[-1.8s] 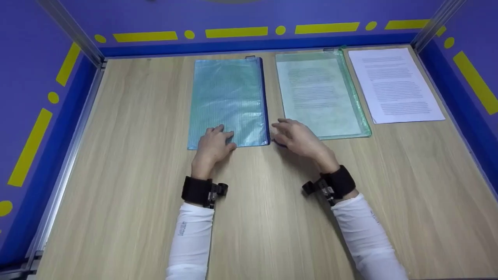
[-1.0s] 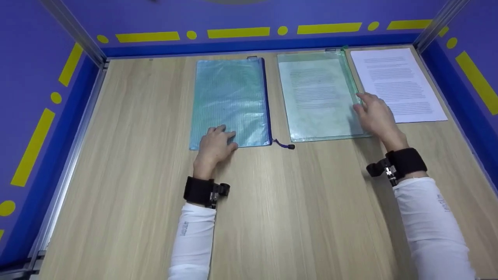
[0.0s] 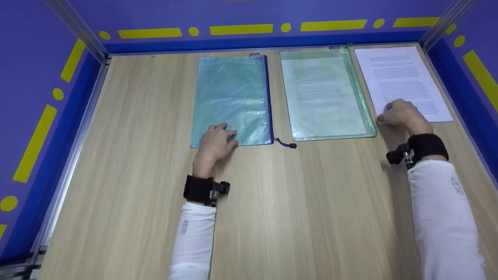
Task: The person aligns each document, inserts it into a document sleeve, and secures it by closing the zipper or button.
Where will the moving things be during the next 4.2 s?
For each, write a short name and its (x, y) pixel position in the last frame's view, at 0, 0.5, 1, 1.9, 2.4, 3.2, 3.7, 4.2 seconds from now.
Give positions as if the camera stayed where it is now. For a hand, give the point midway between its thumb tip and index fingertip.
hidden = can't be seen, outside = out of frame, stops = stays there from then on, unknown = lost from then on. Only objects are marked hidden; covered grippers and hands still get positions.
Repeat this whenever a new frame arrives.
stack of white printed pages: (402, 82) (402, 82) (402, 82) (402, 82) (400, 83) (403, 84) (405, 85) (395, 72)
right hand: (382, 123) (384, 123) (382, 116) (385, 114) (385, 114) (400, 108) (408, 107) (411, 98)

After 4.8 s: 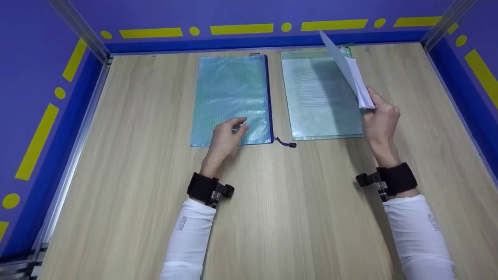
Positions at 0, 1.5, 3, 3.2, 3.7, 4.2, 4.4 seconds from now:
stack of white printed pages: (351, 74) (291, 104) (280, 92) (281, 92) (286, 96) (292, 95) (298, 94)
left hand: (251, 125) (272, 115) (250, 116) (251, 118) (255, 120) (258, 119) (258, 117)
right hand: (371, 98) (282, 130) (319, 103) (321, 102) (313, 109) (319, 108) (323, 106)

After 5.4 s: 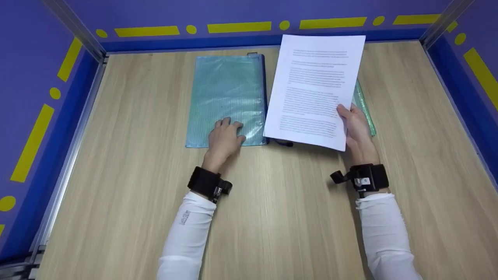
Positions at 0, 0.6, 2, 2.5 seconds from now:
blue mesh zipper document sleeve: (228, 100) (217, 104) stops
left hand: (246, 133) (236, 138) (256, 130) (252, 131)

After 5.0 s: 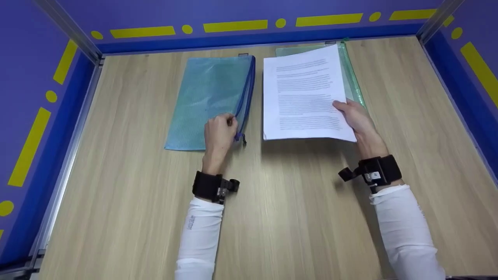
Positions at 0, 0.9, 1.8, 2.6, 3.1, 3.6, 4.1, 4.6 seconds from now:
stack of white printed pages: (306, 96) (297, 104) (287, 97) (286, 93) (285, 92) (286, 92) (284, 94) (281, 95)
left hand: (237, 121) (239, 121) (241, 123) (243, 123) (243, 123) (243, 123) (245, 125) (247, 127)
right hand: (333, 103) (322, 108) (314, 103) (314, 102) (314, 100) (313, 100) (311, 99) (305, 101)

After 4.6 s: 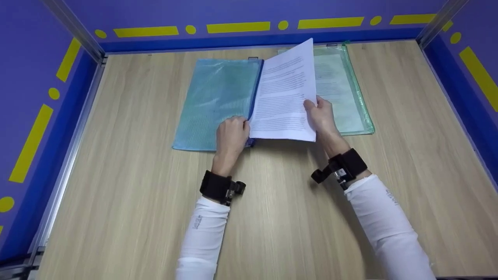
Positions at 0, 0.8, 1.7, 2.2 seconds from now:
stack of white printed pages: (283, 96) (270, 100) (265, 102) (253, 102)
right hand: (307, 102) (291, 105) (299, 114) (288, 115)

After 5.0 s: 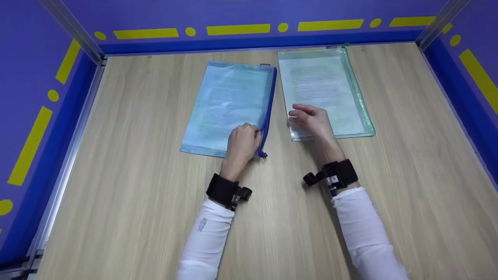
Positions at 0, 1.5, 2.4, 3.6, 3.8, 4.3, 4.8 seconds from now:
blue mesh zipper document sleeve: (230, 108) (231, 109) (232, 103) (233, 100) (232, 100) (236, 100) (241, 100)
stack of white printed pages: (230, 107) (231, 108) (232, 102) (233, 100) (232, 99) (236, 100) (241, 99)
left hand: (263, 135) (262, 157) (256, 134) (250, 126) stops
right hand: (296, 112) (298, 113) (283, 118) (262, 128) (266, 125) (276, 121) (285, 118)

